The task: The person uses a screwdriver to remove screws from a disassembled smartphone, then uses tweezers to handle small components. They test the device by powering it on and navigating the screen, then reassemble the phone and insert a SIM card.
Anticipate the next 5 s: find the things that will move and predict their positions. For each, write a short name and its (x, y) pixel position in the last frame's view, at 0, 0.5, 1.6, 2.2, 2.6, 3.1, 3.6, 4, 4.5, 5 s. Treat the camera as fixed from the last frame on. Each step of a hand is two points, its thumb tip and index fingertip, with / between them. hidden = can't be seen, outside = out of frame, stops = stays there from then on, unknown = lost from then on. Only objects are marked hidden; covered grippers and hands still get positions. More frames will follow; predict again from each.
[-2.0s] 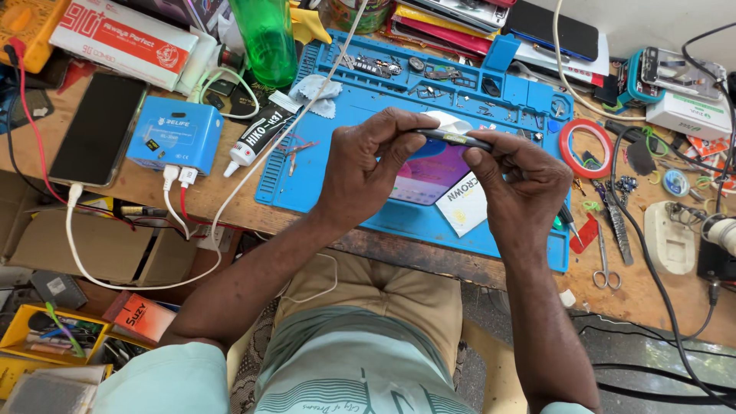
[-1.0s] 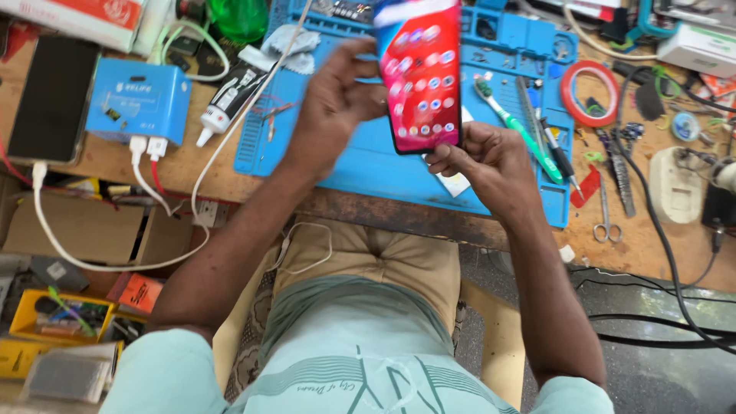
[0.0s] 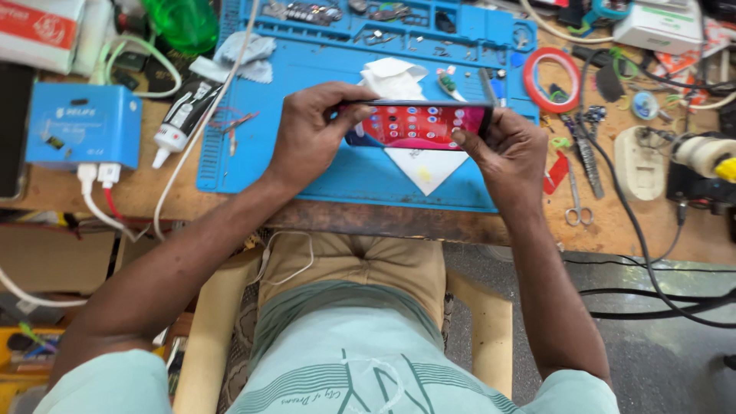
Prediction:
smartphone with screen film: (416, 125) (440, 116) (406, 126) (408, 128) (402, 121) (207, 77) (249, 173) (213, 172) (163, 190) (335, 154)
left hand: (368, 108)/(373, 94) (442, 87)/(455, 62) (387, 112)/(396, 100) (361, 105)/(372, 90) (346, 116)/(352, 99) (174, 87)/(169, 61) (237, 169)/(223, 125) (201, 167)/(186, 123) (157, 189)/(136, 144) (316, 164)/(301, 105)
right hand: (451, 132)/(465, 107) (453, 107)/(465, 76) (422, 132)/(428, 105) (456, 138)/(457, 116) (447, 139)/(450, 126) (329, 88)/(326, 83) (322, 104)/(321, 97) (318, 99)/(318, 96) (305, 80)/(301, 78) (373, 32)/(378, 34)

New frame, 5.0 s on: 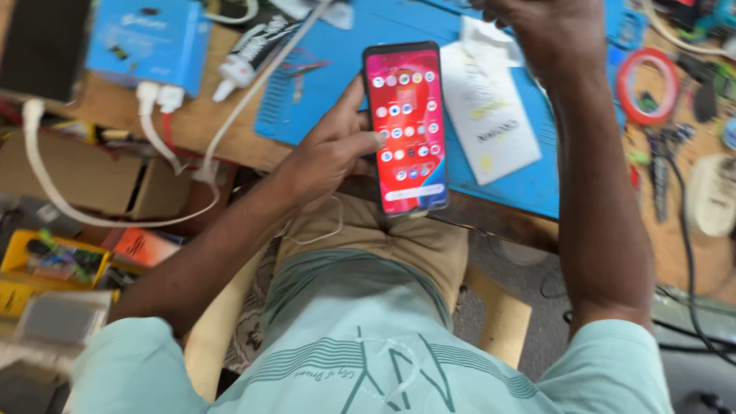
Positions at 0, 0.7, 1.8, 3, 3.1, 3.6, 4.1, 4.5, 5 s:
smartphone with screen film: (406, 130) (491, 119) stops
small black SIM tray: (350, 66) (403, 70) hidden (491, 55) (487, 56) (487, 62) (477, 61) (474, 57) (481, 70)
left hand: (385, 137)/(378, 65) (412, 72)/(409, 62) (484, 26)/(477, 32) (494, 53)/(498, 36) (492, 53)/(497, 38) (485, 49)/(492, 50) (479, 53)/(480, 57) (473, 48)/(472, 54) (478, 57)/(476, 63)
right hand: outside (548, 100)/(557, 82) unknown

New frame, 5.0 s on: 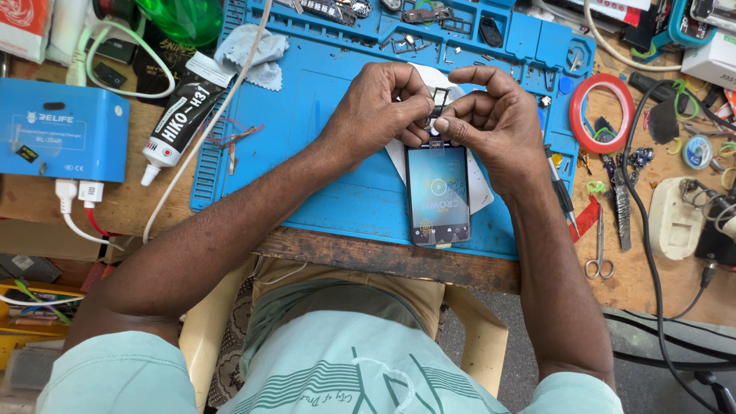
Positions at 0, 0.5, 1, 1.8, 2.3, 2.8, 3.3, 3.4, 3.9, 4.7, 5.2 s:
smartphone with screen film: (437, 186) (437, 186) (437, 186) (437, 186) (456, 190) (464, 197) (503, 185) (502, 183) (496, 179) stops
small black SIM tray: (438, 106) (443, 103) (447, 95) (448, 96) (497, 142) (552, 194) (536, 153) (536, 151) (528, 151) (528, 151) (513, 152)
left hand: (428, 100)/(427, 106) (432, 99)/(434, 104) (436, 104)/(436, 94) (434, 103)/(436, 93) (436, 164)/(475, 129) (447, 173)/(468, 154) (483, 159)/(491, 142) stops
right hand: (437, 123)/(451, 77) (440, 117)/(453, 74) (443, 110)/(450, 69) (442, 111)/(452, 71) (549, 91)/(568, 95) (536, 197)/(568, 177) (526, 163)/(554, 134) (525, 163)/(551, 134) (521, 160)/(540, 140) (523, 159)/(541, 138) (507, 172)/(521, 151)

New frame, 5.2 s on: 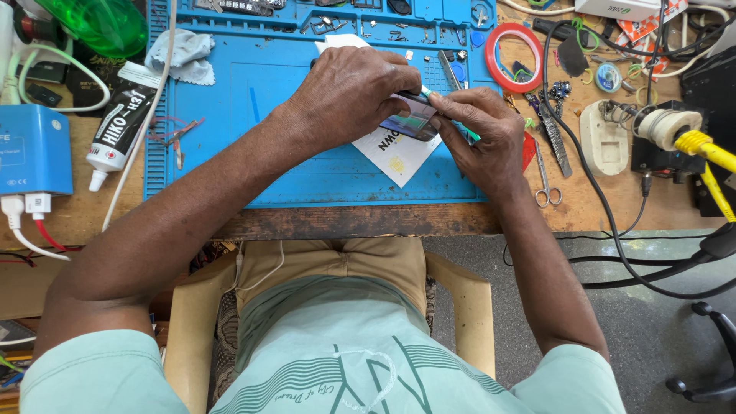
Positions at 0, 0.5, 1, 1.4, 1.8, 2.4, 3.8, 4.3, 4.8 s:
smartphone with screen film: (405, 115) (410, 115) outside outside outside outside outside (385, 7) (387, 5)
left hand: (407, 111)/(408, 92) (403, 102)/(405, 83) outside outside outside outside outside outside/(411, 6) outside/(418, 4)
right hand: (433, 121)/(435, 95) (437, 119)/(448, 91) (395, 98)/(391, 55) (393, 86)/(375, 45) (382, 81)/(376, 48) (360, 90)/(379, 37) (417, 70)/(440, 2) (406, 85)/(437, 3) (408, 86)/(435, 4)

